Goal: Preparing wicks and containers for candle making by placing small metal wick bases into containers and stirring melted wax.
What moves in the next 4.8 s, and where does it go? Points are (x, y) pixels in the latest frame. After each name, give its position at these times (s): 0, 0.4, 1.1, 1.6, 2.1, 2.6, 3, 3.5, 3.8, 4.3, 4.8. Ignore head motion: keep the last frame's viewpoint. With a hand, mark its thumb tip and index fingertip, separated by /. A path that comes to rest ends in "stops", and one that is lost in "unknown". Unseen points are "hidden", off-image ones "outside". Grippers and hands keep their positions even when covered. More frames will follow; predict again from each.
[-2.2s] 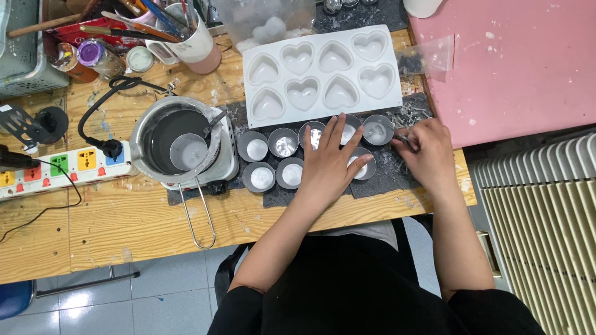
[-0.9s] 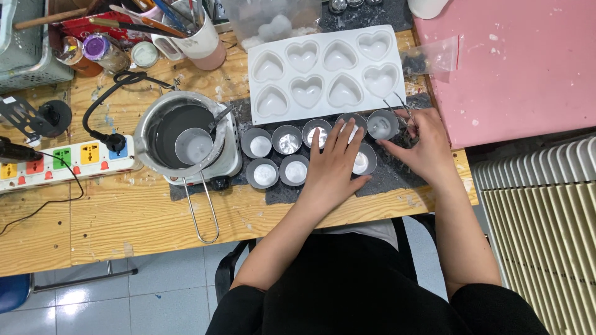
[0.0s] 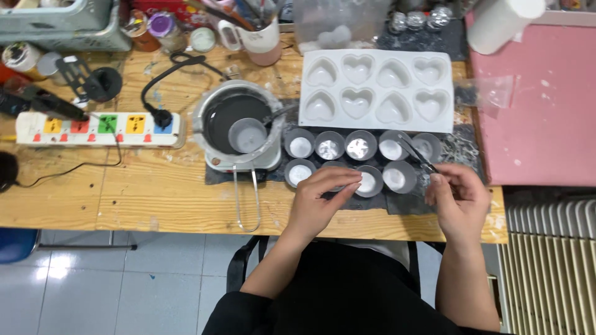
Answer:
long metal spoon: (277, 114) (277, 114) (279, 111) (262, 95) (267, 98) (268, 104) (272, 105) (266, 96) (257, 98) (252, 146) (267, 129)
metal tweezers: (420, 156) (408, 155) (312, 93) (305, 91) (309, 69) (305, 73) (303, 77) (319, 88) hidden hidden hidden
small clear candle cup: (247, 136) (247, 136) (247, 136) (245, 140) (255, 136) (246, 134) (260, 134) (253, 139) (240, 137) (241, 133) (239, 118)
left hand: (356, 188)/(359, 178) (291, 183)/(307, 192) (261, 194)/(286, 206) (264, 193)/(291, 198) (268, 197)/(294, 196) stops
right hand: (438, 174)/(438, 171) (424, 140)/(412, 146) (290, 103)/(291, 102) (284, 88)/(288, 89) (293, 70)/(291, 81) (284, 99)/(286, 97) (288, 79)/(289, 89) (302, 61)/(299, 73) (283, 88)/(287, 89) (273, 158)/(270, 149) (289, 123)/(291, 124)

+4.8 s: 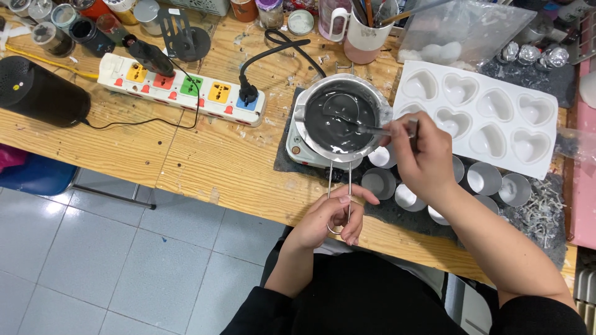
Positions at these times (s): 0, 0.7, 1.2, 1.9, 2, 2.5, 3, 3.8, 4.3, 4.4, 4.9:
long metal spoon: (368, 129) (383, 131) (382, 119) (376, 130) (378, 125) (380, 145) (384, 135) (388, 137) (392, 139) (390, 139) (387, 145)
small clear candle cup: (341, 111) (337, 124) (338, 118) (343, 116) (341, 114) (337, 113) (328, 116) (341, 113) (345, 110) (342, 111) (352, 115)
left hand: (346, 197)/(372, 203) (346, 198)/(373, 204) (346, 199)/(372, 205) (346, 199)/(372, 204) (345, 199)/(372, 204) (343, 200)/(368, 207) (342, 203)/(365, 210) (343, 205)/(365, 211) stops
right hand: (393, 129)/(392, 131) (420, 129)/(421, 132) (403, 133)/(409, 133) (384, 147)/(393, 142) (387, 146)/(396, 140) (396, 162)/(401, 155) (409, 124)/(411, 131) (434, 120)/(425, 130) (416, 148)/(421, 148) (411, 155)/(413, 151) (419, 140)/(415, 145)

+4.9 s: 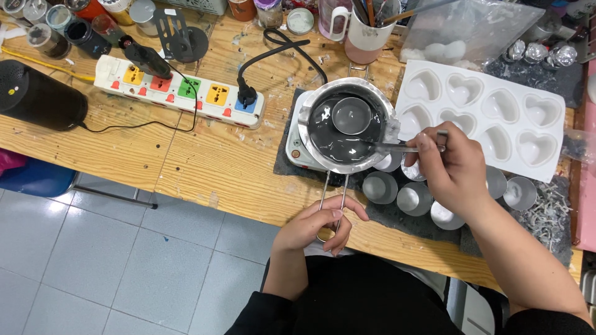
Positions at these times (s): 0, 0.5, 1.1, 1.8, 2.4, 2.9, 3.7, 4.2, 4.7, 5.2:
small clear candle cup: (351, 115) (361, 122) (354, 115) (343, 118) (348, 126) (339, 113) (362, 123) (360, 133) (357, 132) (356, 129)
right hand: (420, 142)/(415, 146) (439, 132)/(430, 141) (409, 156)/(411, 156) (417, 149)/(415, 150) (430, 148)/(426, 147) (403, 171)/(410, 164) (438, 134)/(427, 144) (437, 152)/(436, 156) (436, 156)/(431, 158) (449, 146)/(442, 149)

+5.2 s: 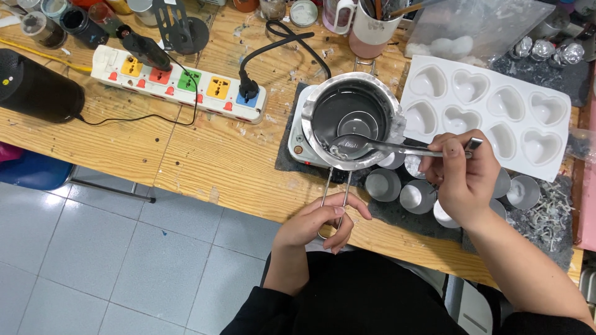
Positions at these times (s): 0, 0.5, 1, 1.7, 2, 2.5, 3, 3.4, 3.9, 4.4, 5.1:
long metal spoon: (396, 148) (402, 140) (392, 154) (395, 143) (388, 128) (386, 126) (407, 122) (391, 126) (389, 122) stops
metal tweezers: hidden hidden hidden hidden (442, 144) (441, 150) (462, 150) (449, 137) (472, 118) (541, 175) (381, 176)
small clear candle cup: (358, 128) (359, 123) (361, 126) (359, 125) (357, 124) (356, 127) (355, 131) (354, 130) (344, 115) stops
left hand: (342, 210)/(366, 216) (341, 211)/(366, 215) (341, 210)/(365, 216) (343, 206)/(366, 213) (347, 202)/(372, 208) (351, 201)/(373, 208) (350, 202)/(372, 209) (349, 202)/(371, 209) (347, 203)/(369, 209) (348, 204)/(370, 211) (354, 203)/(375, 211)
right hand: (452, 145)/(445, 147) (461, 124)/(447, 134) (449, 161)/(442, 162) (451, 132)/(443, 140) (442, 101)/(430, 114) (437, 98)/(429, 110) (465, 98)/(452, 111) (420, 124)/(423, 123) (431, 122)/(442, 102) outside/(542, 159) (371, 175)/(382, 169)

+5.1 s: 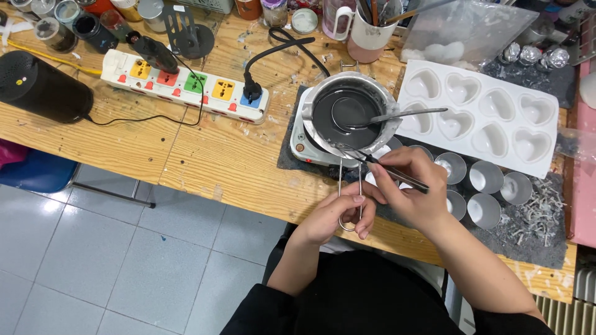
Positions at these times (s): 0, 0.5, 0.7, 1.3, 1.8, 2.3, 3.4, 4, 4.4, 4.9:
metal tweezers: (386, 169) (416, 166) (441, 165) (587, 255) (575, 271) (587, 283) (386, 170) (392, 161) (461, 166) outside
small metal wick base: (341, 146) (364, 146) (387, 146) hidden hidden hidden hidden hidden hidden hidden
small metal wick base: hidden hidden hidden hidden hidden hidden (337, 153) (342, 143) (392, 148) hidden
left hand: (361, 195)/(380, 204) (362, 196)/(380, 203) (363, 197)/(380, 202) (358, 194)/(370, 198) (353, 194)/(365, 200) (351, 197)/(363, 201) (359, 200)/(375, 205) (358, 201)/(374, 206) (359, 201)/(372, 207) (352, 198)/(366, 204)
right hand: (377, 168)/(387, 162) (403, 156)/(421, 154) (433, 156)/(445, 159) (584, 235)/(593, 248) (557, 253)/(573, 255) (569, 270)/(585, 271) (371, 172)/(380, 163) (378, 158)/(390, 152) (450, 157)/(465, 156) outside

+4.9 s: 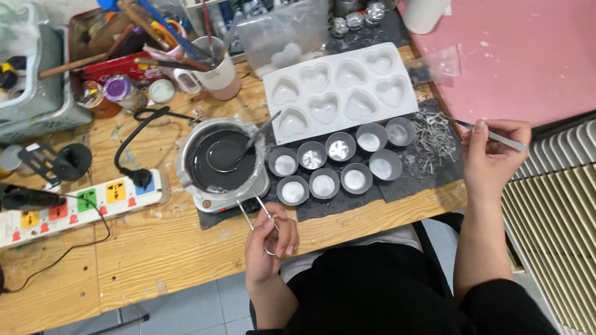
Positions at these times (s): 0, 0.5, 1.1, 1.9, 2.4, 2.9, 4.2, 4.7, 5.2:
long metal spoon: (255, 139) (255, 139) (255, 139) (255, 139) (259, 135) (244, 142) (245, 160) (253, 158) (256, 163)
metal tweezers: (489, 136) (485, 149) (469, 146) (298, 130) (281, 113) (270, 129) (298, 150) (289, 156) (285, 158)
small clear candle cup: (224, 155) (224, 155) (224, 155) (224, 155) (230, 160) (224, 165) (210, 181) (225, 162) (219, 149)
right hand: (478, 124)/(491, 129) (474, 142)/(486, 143) (458, 138)/(466, 142) (294, 140)/(281, 126) (274, 123)/(270, 122) (267, 145)/(259, 141) (294, 157)/(288, 157) (286, 167)/(275, 166) (287, 172)/(271, 171)

